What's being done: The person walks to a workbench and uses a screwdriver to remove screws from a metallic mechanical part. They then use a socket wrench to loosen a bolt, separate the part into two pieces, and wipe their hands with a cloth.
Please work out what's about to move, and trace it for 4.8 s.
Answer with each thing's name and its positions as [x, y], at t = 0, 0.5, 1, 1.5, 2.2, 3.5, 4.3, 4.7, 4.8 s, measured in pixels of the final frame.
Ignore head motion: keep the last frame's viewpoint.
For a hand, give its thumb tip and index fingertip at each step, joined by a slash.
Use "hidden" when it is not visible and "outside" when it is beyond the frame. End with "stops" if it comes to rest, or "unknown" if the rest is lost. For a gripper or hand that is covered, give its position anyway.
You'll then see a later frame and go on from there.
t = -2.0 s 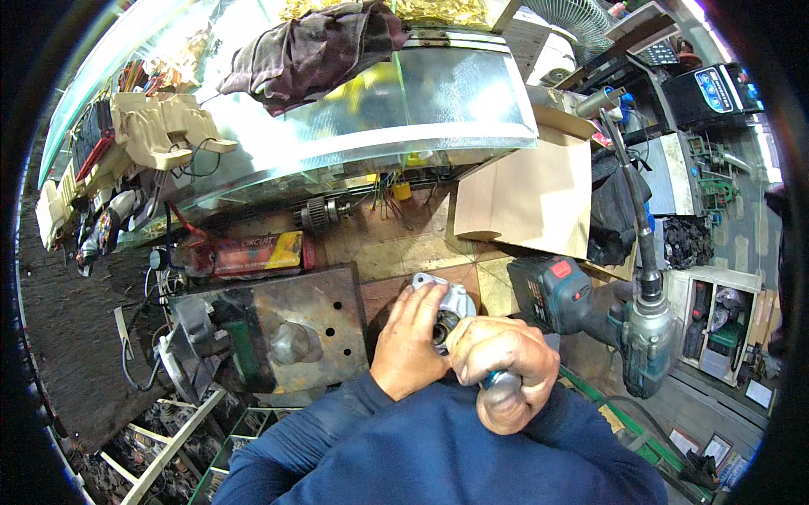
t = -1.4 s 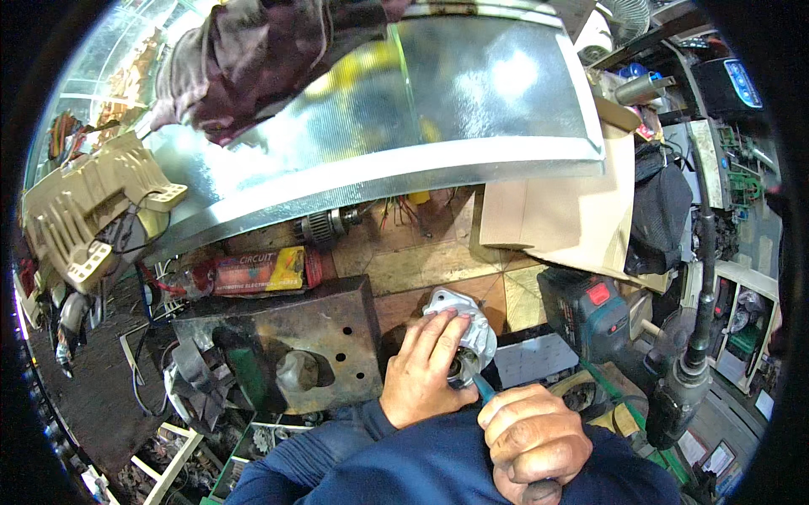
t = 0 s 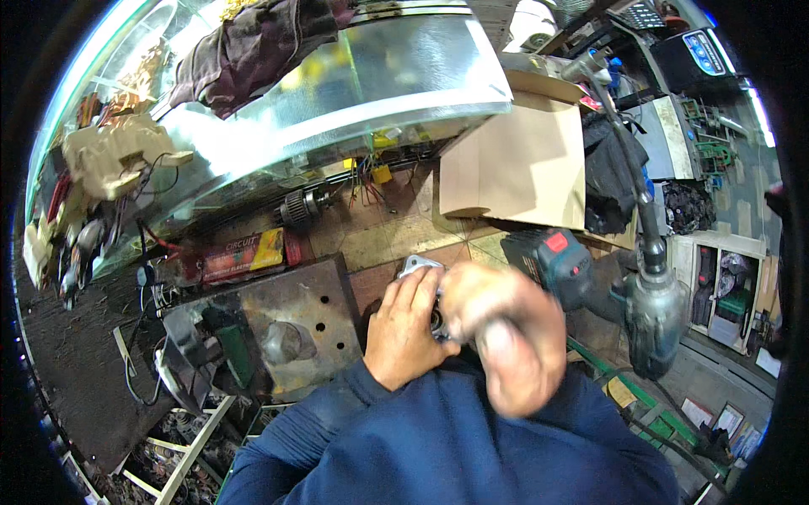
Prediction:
silver metal starter motor housing: [432, 303] [439, 307] [436, 310] [440, 316] [436, 315] [440, 318] [446, 334] [435, 320] [438, 322]
blue-handled screwdriver: [487, 331] [490, 331] [448, 267] [463, 247] [461, 240] [475, 245] [473, 269] [473, 274] [475, 278]
left hand: [453, 335]/[438, 273] [437, 309]/[421, 244] [423, 277]/[434, 258] [436, 281]/[439, 253] [431, 276]/[431, 242] [428, 279]/[420, 248] [421, 273]/[411, 254] [387, 210]/[378, 194] [388, 208]/[381, 192]
right hand: [486, 362]/[447, 338] [502, 311]/[450, 288] [480, 215]/[422, 199] [416, 267]/[425, 221] [418, 260]/[422, 225] [418, 266]/[428, 228] [438, 291]/[445, 281] [448, 292]/[443, 272] [451, 294]/[446, 272]

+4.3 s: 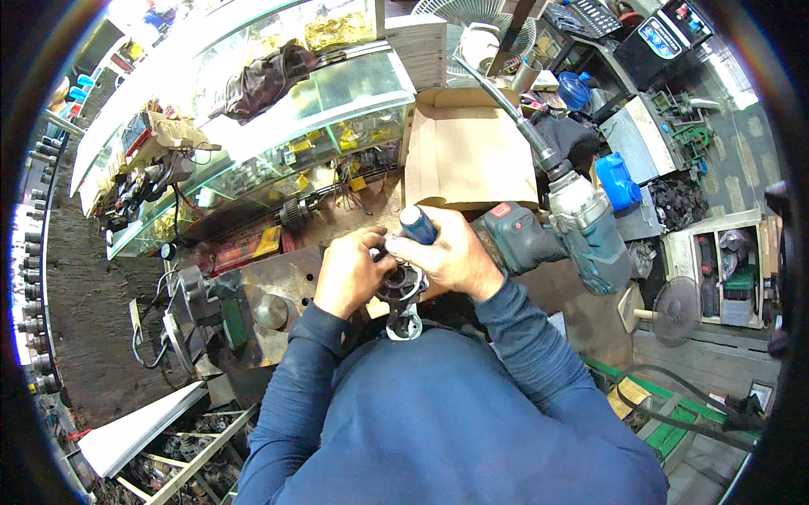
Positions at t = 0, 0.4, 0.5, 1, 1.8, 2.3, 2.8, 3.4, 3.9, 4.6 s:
blue-handled screwdriver: [418, 229] [432, 248] [433, 250] [472, 291] [457, 309] [474, 286] [469, 272] [481, 274] [466, 285] [434, 237]
left hand: [389, 254]/[382, 240] [368, 218]/[361, 207] [369, 218]/[364, 205] [384, 278]/[377, 259] [390, 274]/[386, 255] [391, 272]/[385, 256] [391, 265]/[379, 253] [372, 209]/[366, 194] [370, 224]/[362, 210] [424, 315]/[373, 250]
right hand: [390, 246]/[399, 242] [410, 264]/[407, 251] [412, 263]/[409, 249] [448, 313]/[467, 278] [449, 318]/[454, 296] [479, 298]/[477, 280] [487, 277]/[480, 262] [494, 283]/[488, 267] [463, 299]/[465, 280] [424, 239]/[429, 230]

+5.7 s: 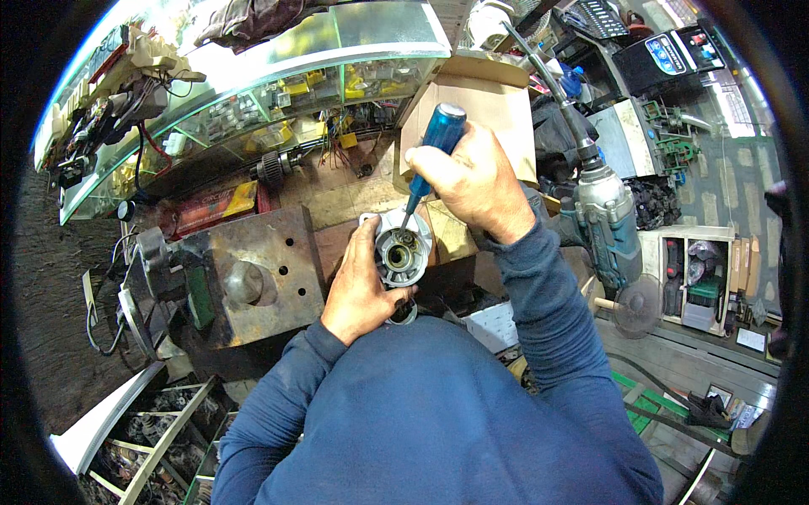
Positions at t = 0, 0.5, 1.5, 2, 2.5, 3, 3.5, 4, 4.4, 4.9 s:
blue-handled screwdriver: [427, 170] [410, 169] [408, 157] [388, 167] [376, 165] [460, 205] [488, 250] [474, 276] [478, 273] [485, 272]
left hand: [409, 289]/[371, 216] [407, 290]/[369, 219] [404, 288]/[365, 218] [405, 287]/[365, 217] [406, 288]/[368, 215] [404, 286]/[362, 215] [402, 285]/[357, 211] [401, 283]/[369, 207] [386, 249]/[393, 226] [392, 255]/[395, 235]
right hand: [415, 156]/[436, 170] [392, 158]/[417, 172] [387, 151]/[413, 167] [369, 168]/[381, 167] [364, 192]/[373, 174] [445, 212]/[447, 200] [483, 248]/[483, 242] [464, 283]/[476, 263] [468, 281]/[479, 261] [490, 279]/[490, 267]

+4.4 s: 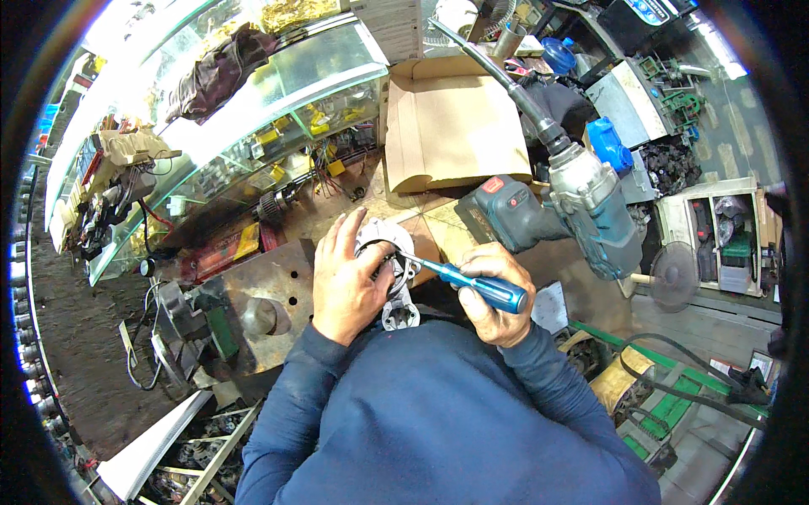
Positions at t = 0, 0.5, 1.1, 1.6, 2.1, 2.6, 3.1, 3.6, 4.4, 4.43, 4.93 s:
silver metal starter motor housing: [394, 265] [402, 264] [412, 268] [392, 269] [392, 269] [391, 267] [387, 268] [397, 269] [407, 278] stops
blue-handled screwdriver: [466, 282] [479, 279] [496, 274] [488, 277] [476, 270] [443, 246] [443, 254] [479, 261] stops
left hand: [385, 267]/[387, 245] [392, 272]/[393, 253] [401, 262]/[384, 248] [354, 193]/[343, 187] [360, 204]/[357, 189] [364, 243]/[362, 227] [377, 274]/[363, 233] [375, 276]/[372, 237] [388, 266]/[386, 248] [388, 265]/[388, 248] [385, 260]/[395, 239]
right hand: [459, 291]/[466, 270] [484, 285]/[483, 272] [501, 281]/[499, 267] [492, 283]/[491, 270] [469, 277]/[473, 262] [427, 253]/[430, 238] [433, 261]/[439, 248] [486, 259]/[484, 247] [502, 262]/[492, 250] [501, 261]/[491, 250] [497, 257]/[488, 244]

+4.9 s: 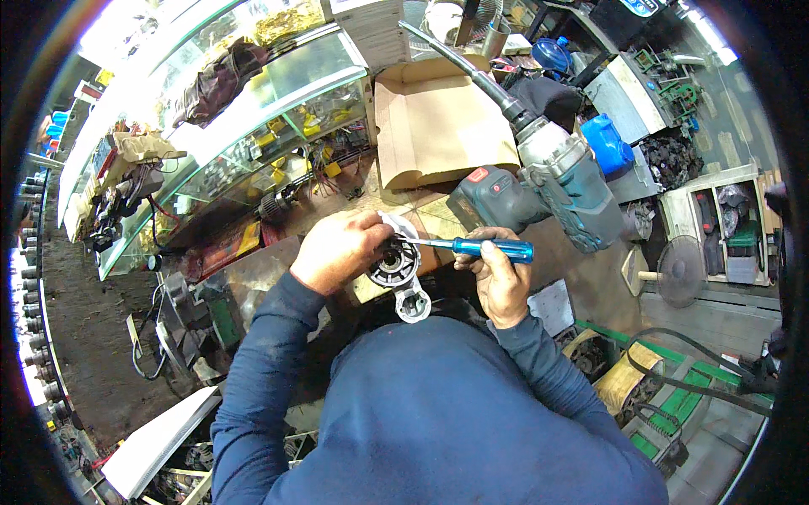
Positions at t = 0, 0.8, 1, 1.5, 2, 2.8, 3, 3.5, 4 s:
silver metal starter motor housing: [398, 261] [397, 264] [399, 264] [392, 259] [392, 259] [390, 258] [371, 239] [378, 230] [366, 238]
blue-handled screwdriver: [471, 247] [476, 251] [477, 252] [480, 254] [459, 240] [443, 215] [440, 216] [444, 227] [444, 227]
left hand: [378, 252]/[387, 233] [387, 248]/[399, 234] [388, 247]/[393, 229] [343, 191]/[341, 181] [345, 210]/[338, 198] [392, 259]/[345, 227] [391, 261]/[323, 203] [396, 269]/[346, 208] [343, 391]/[326, 369]
right hand: [487, 245]/[477, 233] [489, 248]/[481, 236] [488, 252]/[480, 239] [495, 258]/[489, 243] [455, 259]/[459, 235] [445, 263]/[432, 234] [437, 264]/[429, 238] [445, 280]/[434, 254] [425, 302]/[418, 291]

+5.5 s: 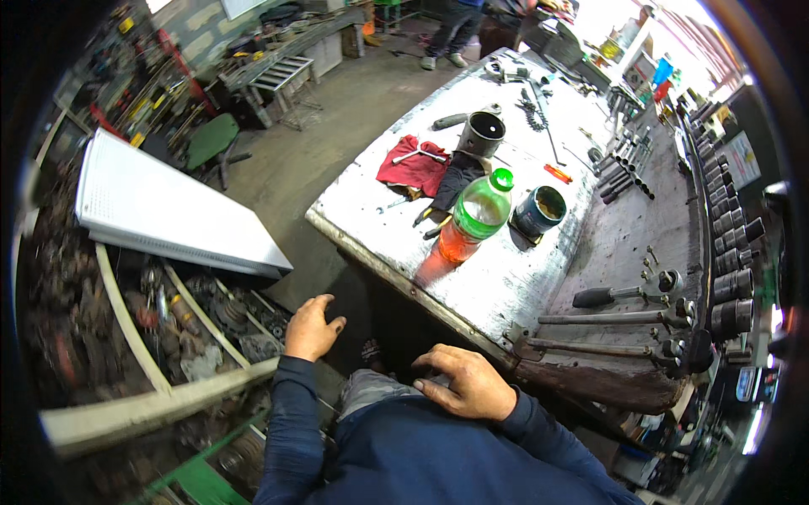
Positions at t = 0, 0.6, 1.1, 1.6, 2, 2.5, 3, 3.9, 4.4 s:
silver metal starter motor housing: [654, 411] [654, 411] [654, 411] [654, 411] [654, 411] [654, 411] [654, 411] [632, 424] [634, 426]
Y-shaped socket wrench: [418, 151] [418, 147] [399, 126] [602, 390] [629, 498] [623, 485] [648, 447] [643, 458] [637, 455]
left hand: [342, 321]/[328, 299] [402, 171]/[392, 166] [397, 143]/[393, 138] [460, 343]/[465, 316] [575, 472]/[594, 471] [603, 460]/[622, 454] [645, 427]/[665, 411] [625, 437]/[640, 424] [627, 437]/[644, 424]
right hand: [420, 387]/[418, 365] [407, 300]/[413, 285] [431, 321]/[442, 314] [492, 372]/[495, 364] [559, 468]/[591, 449] [607, 476]/[598, 475] [637, 435]/[633, 434] [621, 447]/[617, 449] [614, 442]/[612, 447]

